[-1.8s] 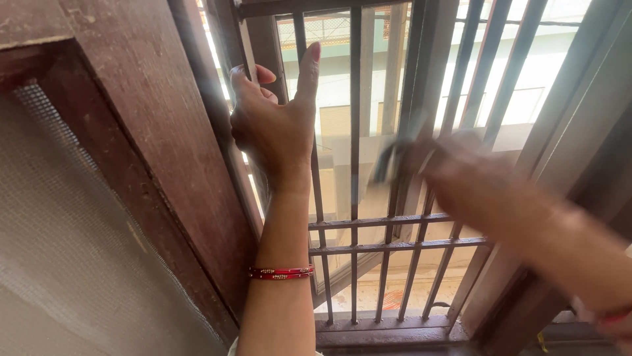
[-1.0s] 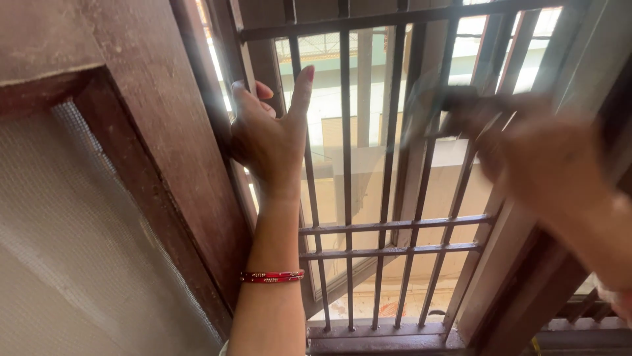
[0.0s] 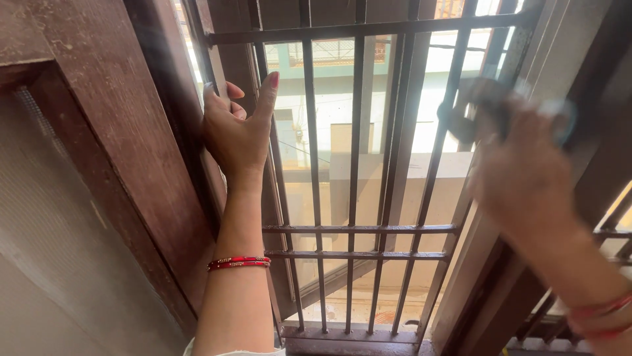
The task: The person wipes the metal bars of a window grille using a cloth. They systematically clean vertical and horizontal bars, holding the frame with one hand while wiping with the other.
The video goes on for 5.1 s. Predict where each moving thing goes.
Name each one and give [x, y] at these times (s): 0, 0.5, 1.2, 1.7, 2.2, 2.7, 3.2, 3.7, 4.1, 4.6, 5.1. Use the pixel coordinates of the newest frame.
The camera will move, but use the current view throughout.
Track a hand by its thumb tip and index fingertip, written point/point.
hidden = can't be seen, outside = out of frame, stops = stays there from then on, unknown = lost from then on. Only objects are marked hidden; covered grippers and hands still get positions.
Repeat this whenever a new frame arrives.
blue-grey cleaning cloth: [494, 109] [436, 169] [405, 211] [383, 108] [369, 163] [341, 154] [332, 78] [320, 199] [278, 93] [272, 150] [278, 152]
left hand: [281, 79]/[242, 98] [280, 76]/[241, 95] [280, 75]/[242, 94] [278, 77]/[244, 94] [277, 77]/[245, 94] [278, 83]/[240, 98] [267, 74]/[240, 91] [213, 68]/[239, 98] [228, 67]/[249, 115] [217, 73]/[257, 100] [229, 80]/[245, 120]
right hand: [492, 149]/[496, 121] [466, 195]/[474, 174] [414, 222]/[402, 219] [398, 137]/[382, 111] [377, 172]/[368, 155] [355, 184]/[338, 160] [339, 117]/[316, 87] [328, 227]/[306, 208] [283, 130]/[266, 111] [274, 182]/[261, 163] [273, 182]/[261, 184]

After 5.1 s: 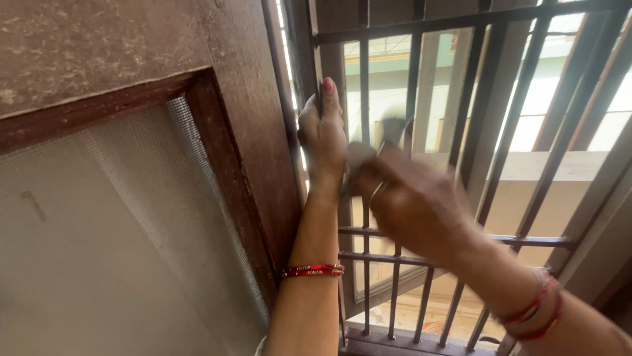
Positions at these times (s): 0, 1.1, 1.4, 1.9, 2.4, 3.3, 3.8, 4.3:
blue-grey cleaning cloth: [370, 153] [413, 151] [430, 174] [455, 163] [561, 45] [610, 48] [531, 219] [622, 145]
left hand: [326, 80]/[336, 119] [379, 83]/[325, 96] [383, 84]/[333, 105] [383, 83]/[343, 119] [385, 84]/[342, 116] [386, 83]/[330, 95] [383, 86]/[347, 117] [383, 88]/[322, 96]
right hand: [365, 183]/[351, 185] [406, 177]/[390, 167] [441, 191]/[414, 189] [444, 186]/[441, 180] [529, 102]/[522, 70] [585, 85]/[591, 62] [552, 246]/[529, 220] [613, 187]/[631, 174]

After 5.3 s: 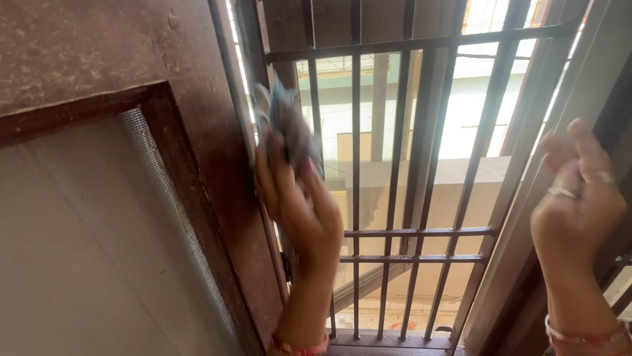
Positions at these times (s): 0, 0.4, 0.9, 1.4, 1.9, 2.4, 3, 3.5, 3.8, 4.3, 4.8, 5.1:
blue-grey cleaning cloth: [286, 121] [269, 66] [294, 215] [319, 116] [342, 163] [357, 148] [410, 89] [389, 198] [447, 100] [436, 186] [503, 100] [474, 170]
left hand: [304, 166]/[276, 134] [288, 105]/[274, 79] [308, 224]/[300, 207] [331, 142]/[320, 119] [361, 185]/[356, 160] [368, 170]/[358, 152] [419, 117]/[389, 89] [400, 216]/[398, 204] [461, 130]/[441, 103] [445, 208]/[427, 187] [515, 134]/[483, 107] [482, 197]/[452, 164]
right hand: [573, 159]/[571, 129] [530, 106]/[511, 120] [554, 103]/[521, 146] [554, 107]/[528, 153] [564, 109]/[532, 152] [564, 116]/[513, 139] [566, 115]/[517, 141] [562, 113]/[513, 141] [570, 112]/[518, 139] [564, 111]/[517, 141] [569, 116]/[518, 139] [564, 115]/[518, 143]

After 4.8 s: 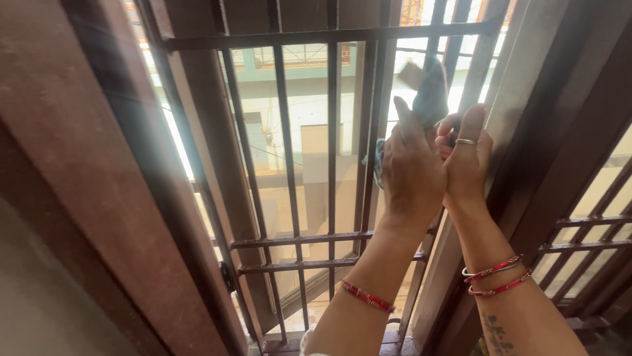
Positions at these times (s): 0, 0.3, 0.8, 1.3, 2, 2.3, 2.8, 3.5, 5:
blue-grey cleaning cloth: [427, 94] [406, 166] [228, 139] [185, 148] [218, 101] [246, 148] [248, 164] [292, 197] [231, 127]
left hand: [439, 129]/[409, 102] [415, 193]/[384, 160] [260, 182]/[256, 157] [205, 165]/[196, 153] [245, 121]/[214, 90] [254, 166]/[240, 152] [287, 187]/[251, 155] [306, 211]/[297, 208] [170, 108]/[200, 156]
right hand: [485, 110]/[444, 134] [481, 109]/[444, 137] [481, 106]/[444, 139] [471, 108]/[438, 132] [476, 107]/[441, 139] [479, 107]/[445, 143] [484, 110]/[448, 138] [445, 123]/[433, 131] [224, 158]/[212, 141]

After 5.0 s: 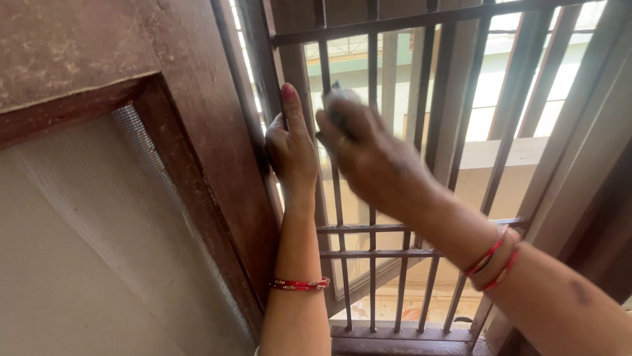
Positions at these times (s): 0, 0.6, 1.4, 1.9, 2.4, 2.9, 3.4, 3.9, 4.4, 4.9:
blue-grey cleaning cloth: [342, 111] [424, 53] [467, 114] [552, 44] [494, 166] [574, 165] [582, 95] [562, 91] [501, 164] [485, 58]
left hand: [288, 94]/[301, 139] [344, 92]/[290, 112] [345, 102]/[311, 136] [344, 103]/[297, 117] [346, 102]/[298, 115] [345, 107]/[289, 113] [343, 107]/[308, 125] [342, 109]/[310, 128] [344, 106]/[311, 130] [344, 104]/[306, 118]
right hand: [332, 140]/[324, 124] [400, 126]/[405, 101] [467, 150]/[451, 129] [525, 113]/[523, 98] [520, 192]/[502, 186] [534, 179]/[547, 159] [574, 121]/[586, 88] [557, 107]/[570, 80] [479, 193]/[486, 167] [472, 79]/[482, 42]

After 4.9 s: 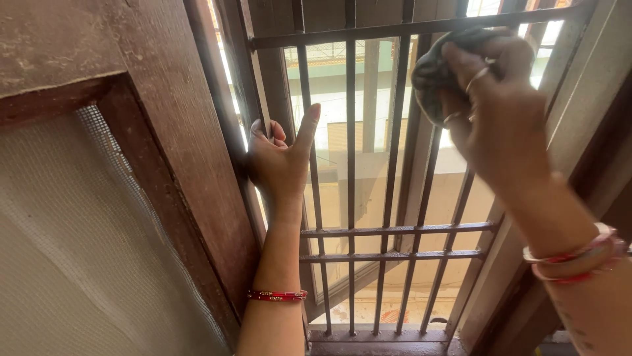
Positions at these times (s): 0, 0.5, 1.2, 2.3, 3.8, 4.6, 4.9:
blue-grey cleaning cloth: [454, 69] [407, 204] [384, 205] [301, 95] [420, 247] [432, 253] [467, 258]
left hand: [320, 111]/[283, 124] [319, 110]/[286, 136] [308, 108]/[285, 141] [259, 113]/[284, 142] [262, 118]/[279, 148] [263, 120]/[279, 148] [265, 115]/[281, 144]
right hand: [444, 89]/[451, 54] [414, 224]/[407, 203] [373, 230]/[372, 214] [321, 121]/[292, 95] [419, 274]/[417, 247] [431, 281]/[427, 252] [450, 280]/[458, 256]

